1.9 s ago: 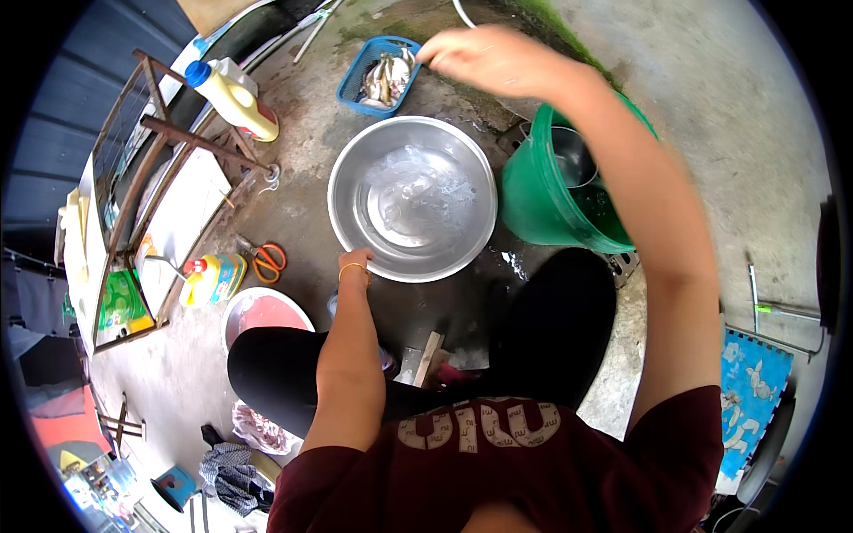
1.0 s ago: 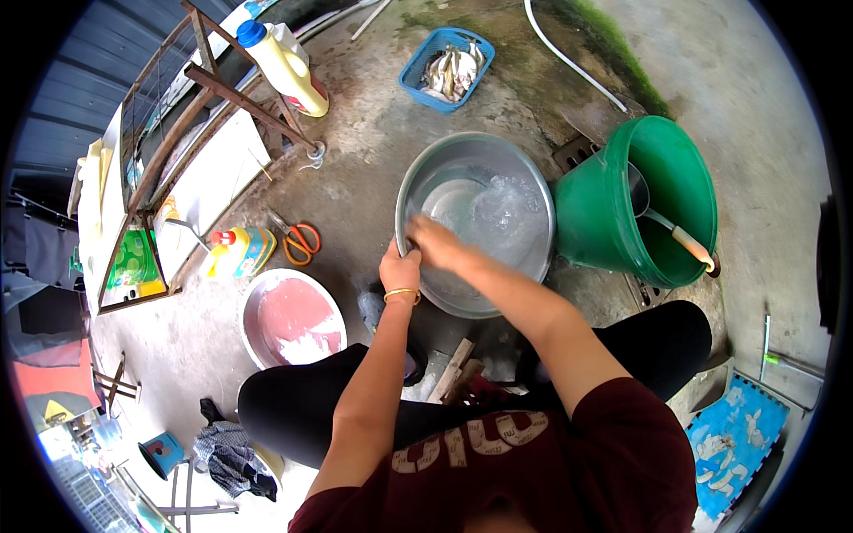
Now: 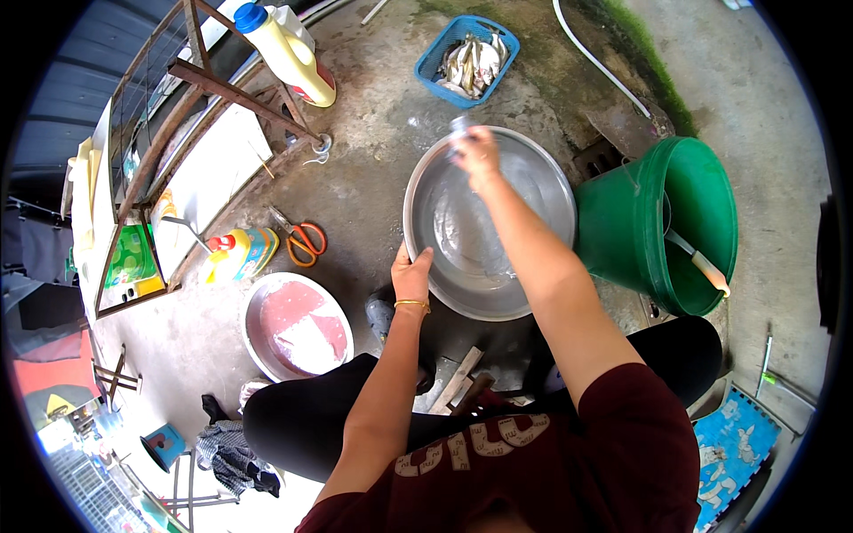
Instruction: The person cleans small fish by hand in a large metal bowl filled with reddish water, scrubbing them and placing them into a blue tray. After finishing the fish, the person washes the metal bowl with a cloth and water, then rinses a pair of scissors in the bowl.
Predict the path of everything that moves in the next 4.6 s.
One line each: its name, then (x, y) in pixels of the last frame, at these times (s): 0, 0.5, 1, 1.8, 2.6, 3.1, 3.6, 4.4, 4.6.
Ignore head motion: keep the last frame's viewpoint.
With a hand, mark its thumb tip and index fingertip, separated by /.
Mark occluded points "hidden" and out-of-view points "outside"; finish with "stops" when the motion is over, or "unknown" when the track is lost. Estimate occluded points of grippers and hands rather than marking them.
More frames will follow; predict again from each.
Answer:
thin grey-white washcloth: (460, 133) (425, 281) (498, 207) (434, 204) (479, 252) (497, 244) (511, 237) (478, 245) (484, 243)
left hand: (430, 248)/(422, 232) (394, 229)/(416, 224) (406, 238)/(389, 220) (431, 213)/(452, 207) (445, 202)/(451, 207) (465, 196)/(466, 200) (479, 226)/(474, 200) (359, 215)/(348, 202) (337, 253)/(321, 243)
right hand: (452, 140)/(463, 131) (443, 293)/(429, 284) (517, 200)/(517, 192) (459, 196)/(460, 218) (471, 218)/(464, 218) (479, 223)/(461, 256) (542, 191)/(536, 191) (475, 273)/(461, 251) (483, 279)/(466, 255)

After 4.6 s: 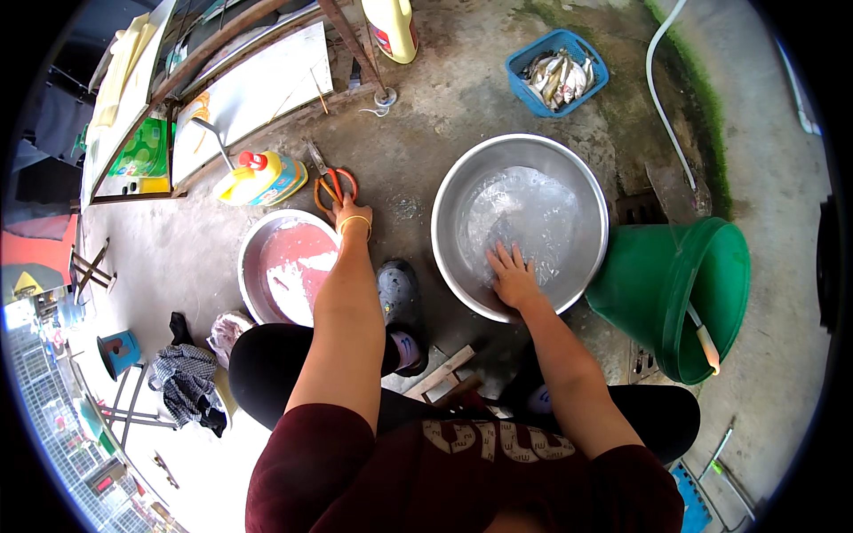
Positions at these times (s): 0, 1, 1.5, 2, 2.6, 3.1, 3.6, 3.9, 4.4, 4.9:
thin grey-white washcloth: (509, 248) (499, 271) (549, 244) (508, 228) (519, 189) (565, 202) (481, 232) (535, 189) (514, 234) (553, 202)
orange-handled scissors: (331, 184) (337, 170) (488, 228) (491, 218) (508, 232) (510, 241) (483, 222) (521, 231) (487, 227) (527, 240)
left hand: (362, 209)/(347, 194) (356, 168)/(349, 165) (483, 240)/(468, 231) (485, 246)/(475, 213) (504, 257)/(498, 217) (485, 259)/(482, 227) (476, 238)/(473, 214) (514, 253)/(508, 216) (475, 232)/(469, 217) (509, 252)/(509, 229)
right hand: (497, 283)/(489, 254) (502, 272)/(504, 262) (544, 251)/(551, 236) (501, 228)/(500, 222) (524, 192)/(520, 182) (568, 203)/(570, 194) (479, 242)/(480, 226) (529, 193)/(528, 182) (508, 243)/(510, 229) (563, 190)/(557, 189)

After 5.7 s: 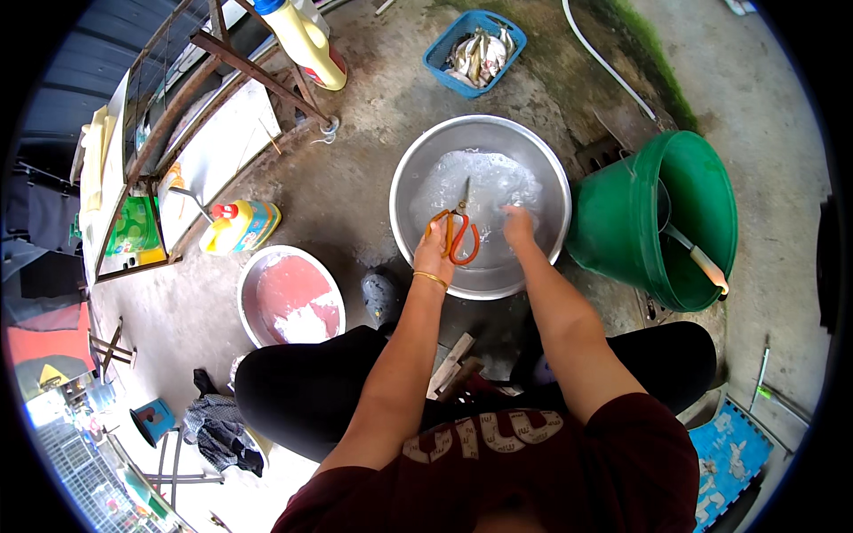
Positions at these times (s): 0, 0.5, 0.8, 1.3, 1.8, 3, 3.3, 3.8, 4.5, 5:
thin grey-white washcloth: (512, 208) (485, 177) (519, 202) (520, 204) (519, 209) (515, 197) (516, 204) (497, 200) (508, 214) (414, 220)
orange-handled scissors: (457, 227) (476, 232) (453, 223) (473, 213) (423, 221) (446, 220) (361, 158) (158, 94) (165, 88) (165, 88)
left hand: (431, 222)/(443, 215) (460, 221)/(474, 216) (432, 222)/(441, 215) (422, 208)/(435, 206) (427, 207)/(431, 195) (453, 216)/(453, 210) (371, 150)/(369, 151) (159, 94)/(165, 88) (227, 99)/(226, 85) (426, 244)/(428, 244)
right hand: (513, 216)/(508, 205) (488, 187)/(480, 171) (510, 212)/(511, 209) (495, 215)/(492, 215) (515, 205)/(522, 203) (506, 200)/(508, 193) (506, 232)/(506, 226) (485, 230)/(484, 226) (493, 247)/(491, 231) (422, 226)/(418, 220)

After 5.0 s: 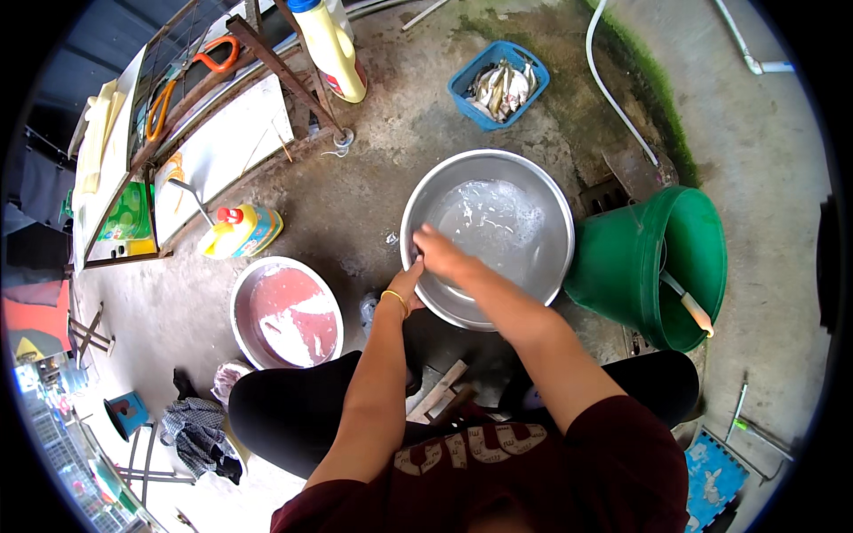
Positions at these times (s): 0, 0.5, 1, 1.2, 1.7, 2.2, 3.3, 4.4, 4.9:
large steel bowl: (486, 240) (484, 239) (464, 237) (455, 228) (583, 207) (528, 208) (460, 234) (500, 228) (493, 233)
thin grey-white washcloth: (418, 245) (491, 263) (453, 269) (478, 255) (541, 277) (551, 271) (284, 176) (186, 72) (186, 72)
steel water ladle with wooden handle: (668, 278) (668, 278) (668, 278) (668, 278) (668, 278) (668, 278) (668, 278) (651, 269) (647, 267)
left hand: (428, 270)/(428, 269) (433, 288)/(433, 281) (410, 284)/(404, 274) (395, 266)/(379, 241) (448, 217)/(470, 172) (419, 242)/(428, 203) (430, 273)/(418, 256) (436, 264)/(429, 253) (434, 268)/(431, 254)
right hand: (424, 251)/(421, 245) (513, 252)/(511, 244) (469, 270)/(473, 270) (493, 256)/(493, 259) (554, 264)/(546, 260) (567, 239)/(554, 253) (267, 153)/(253, 153) (656, 290)/(657, 296) (649, 289)/(651, 295)

